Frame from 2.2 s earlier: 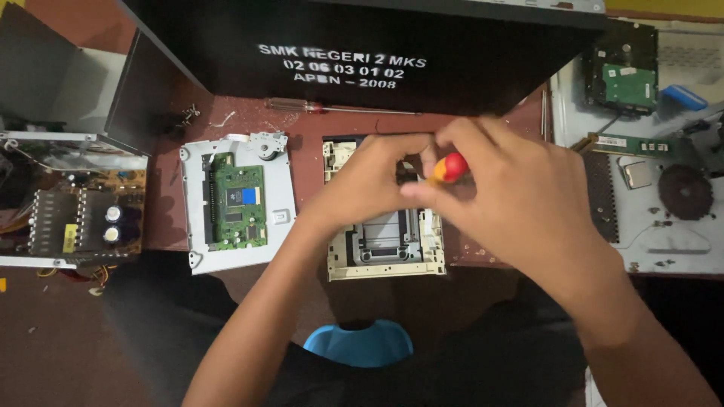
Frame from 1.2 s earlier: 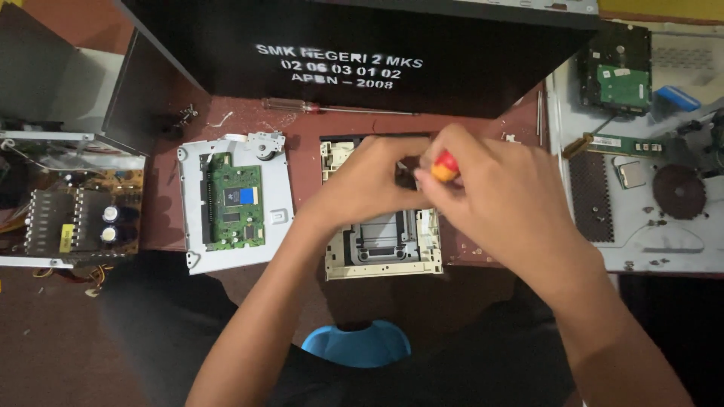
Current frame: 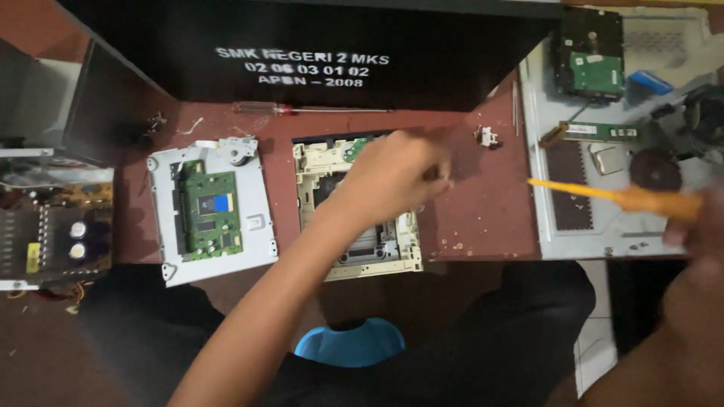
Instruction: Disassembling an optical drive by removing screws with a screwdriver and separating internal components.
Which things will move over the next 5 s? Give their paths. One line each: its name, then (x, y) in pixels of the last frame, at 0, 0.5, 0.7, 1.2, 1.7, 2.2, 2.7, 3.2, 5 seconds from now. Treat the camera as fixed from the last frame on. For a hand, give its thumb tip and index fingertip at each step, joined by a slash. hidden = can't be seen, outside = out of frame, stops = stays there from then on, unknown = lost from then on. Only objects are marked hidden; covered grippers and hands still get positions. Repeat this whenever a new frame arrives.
yellow and red screwdriver: (492, 260) (530, 303) (537, 255) (501, 224) (486, 278) (473, 287) (490, 268) (482, 224) (450, 200)
small stepper motor with lead screw: (382, 215) (382, 215) (382, 215) (380, 213) (434, 169) (462, 165) (483, 162) stops
left hand: (440, 185)/(429, 192) (451, 154)/(441, 145) (360, 185)/(353, 199) (372, 224)/(363, 238) (423, 185)/(431, 188) (459, 179)/(472, 164) (390, 293)/(386, 285) (327, 323)/(320, 334) unknown

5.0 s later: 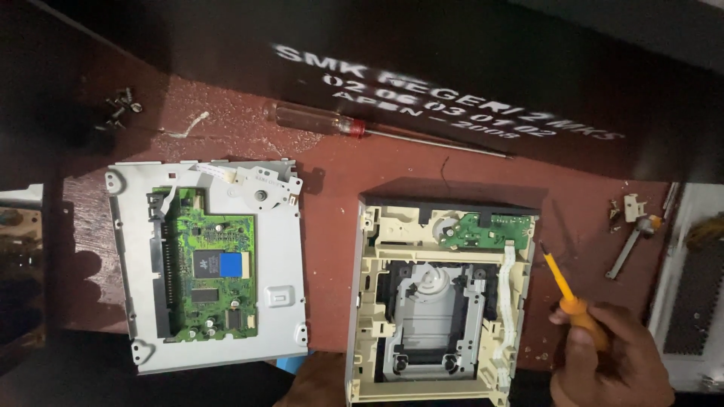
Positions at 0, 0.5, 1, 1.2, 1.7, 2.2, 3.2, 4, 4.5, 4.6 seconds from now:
yellow and red screwdriver: (572, 306) (565, 305) (562, 283) (552, 263) (540, 288) hidden hidden hidden (516, 301) (516, 301)
beige optical drive chassis: (442, 303) (442, 303) (442, 303) (442, 303) (443, 313) (445, 329) (452, 329) (445, 325) (414, 329) (410, 341)
right hand: (582, 318)/(590, 307) (571, 332)/(579, 322) (561, 309)/(565, 278) (560, 296)/(587, 281) (568, 338)/(577, 303) (533, 294)/(530, 274) (540, 293)/(553, 261) (400, 310)/(391, 305) (485, 278)/(470, 249) (469, 272)/(447, 245)

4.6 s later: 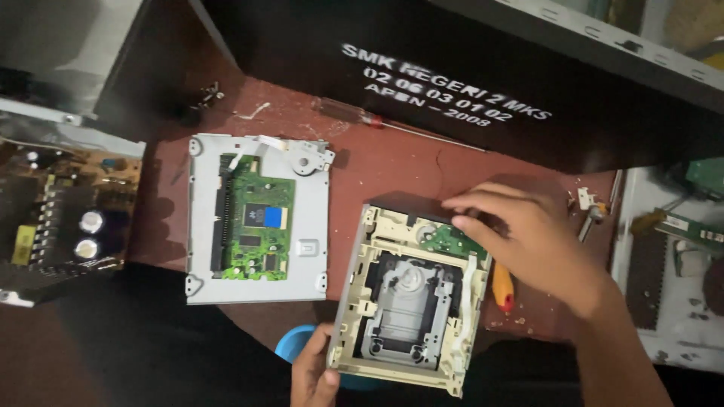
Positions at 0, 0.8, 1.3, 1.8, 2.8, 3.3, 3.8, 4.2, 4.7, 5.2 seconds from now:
beige optical drive chassis: (411, 298) (412, 299) (408, 300) (412, 298) (407, 299) (405, 302) (362, 312) (385, 319) (395, 321) (379, 328)
left hand: (332, 358)/(353, 334) (362, 343)/(363, 322) (360, 340)/(360, 317) (366, 335)/(364, 337) (359, 342)/(357, 337) (352, 349)/(346, 307) (297, 358)/(296, 354) (312, 357)/(330, 311) (312, 356)/(326, 301) (305, 369)/(322, 329)
right hand: (459, 221)/(443, 207) (458, 220)/(444, 219) (452, 226)/(434, 211) (369, 207)/(364, 205) (401, 213)/(408, 216) (400, 219)/(412, 227) (439, 237)/(488, 279) (509, 261)/(509, 304) outside/(547, 289) outside/(523, 307)

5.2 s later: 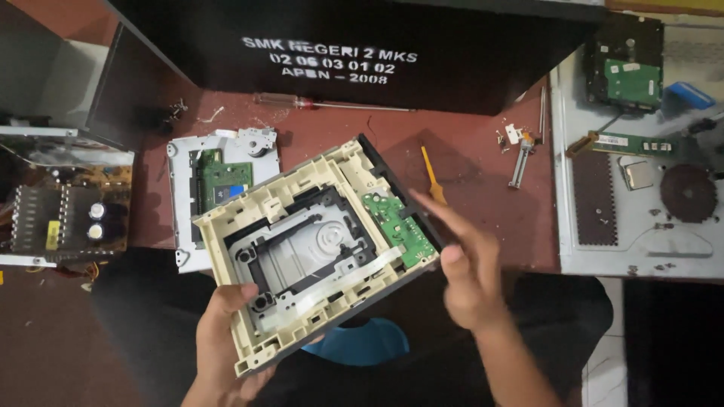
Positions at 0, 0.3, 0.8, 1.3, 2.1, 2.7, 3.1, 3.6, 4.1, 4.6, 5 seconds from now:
beige optical drive chassis: (317, 251) (313, 254) (317, 266) (350, 309) (349, 232) (343, 229) (341, 227) (317, 212) (313, 199) stops
left hand: (255, 287)/(278, 265) (261, 289)/(265, 314) (272, 303)/(254, 282) (302, 321)/(288, 265) (393, 224)/(379, 240) (386, 216)/(372, 229) (384, 215)/(371, 227) (369, 200)/(354, 212) (261, 230)/(215, 163) (244, 215)/(217, 163) (354, 248)/(355, 211)
right hand: (457, 253)/(413, 200) (415, 229)/(416, 258) (414, 248)/(423, 274) (437, 280)/(420, 254) (424, 241)/(418, 228) (421, 233)/(417, 234) (419, 231)/(415, 235) (427, 245)/(419, 221) (404, 265)/(412, 227) (358, 276)/(414, 216) (388, 267)/(408, 222)

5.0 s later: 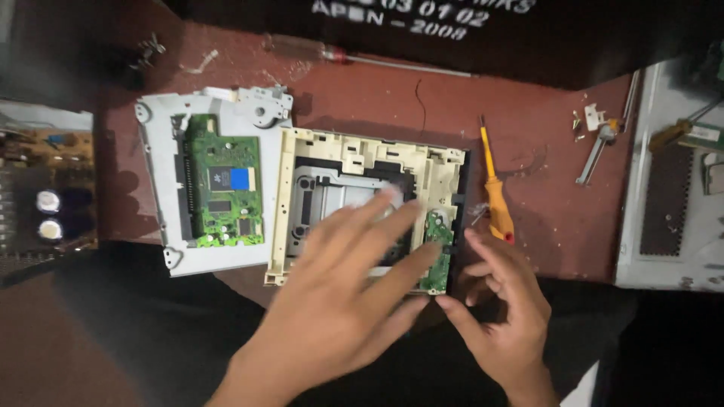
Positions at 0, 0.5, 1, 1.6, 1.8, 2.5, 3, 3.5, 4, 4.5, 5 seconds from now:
beige optical drive chassis: (370, 211) (375, 219) (377, 218) (369, 234) (387, 253) (394, 257) (387, 260) (385, 260) stops
left hand: (418, 285)/(427, 241) (437, 246)/(435, 223) (440, 254)/(443, 222) (409, 207)/(403, 180) (410, 199)/(389, 175) (397, 204)/(419, 191) (388, 210)/(412, 195) (381, 198)/(416, 192) (392, 205)/(419, 190) (380, 201)/(417, 192) (399, 206)/(404, 194)
right hand: (443, 292)/(474, 240) (486, 267)/(502, 238) (502, 275)/(534, 246) (488, 250)/(495, 236) (465, 270)/(480, 238) (451, 242)/(461, 223) (488, 224)/(496, 232) (477, 236)/(475, 236) (475, 206)/(466, 174) (460, 201)/(472, 169) (460, 179)/(468, 186)

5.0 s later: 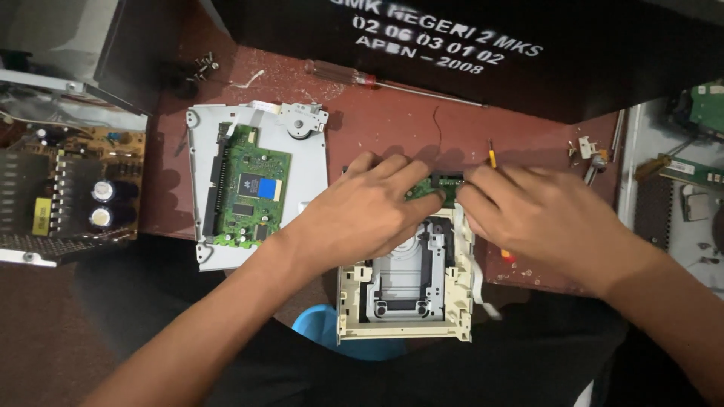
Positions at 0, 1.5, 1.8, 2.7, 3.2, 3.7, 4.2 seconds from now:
left hand: (418, 214)/(423, 204) (421, 226)/(417, 201) (422, 228)/(420, 197) (424, 218)/(430, 190) (436, 236)/(440, 166) (451, 223)/(428, 187) (453, 223)/(422, 178)
right hand: (472, 193)/(479, 199) (480, 211)/(492, 208) (477, 216)/(494, 210) (490, 232)/(470, 211) (493, 233)/(482, 211) (450, 254)/(489, 172) (459, 232)/(478, 183)

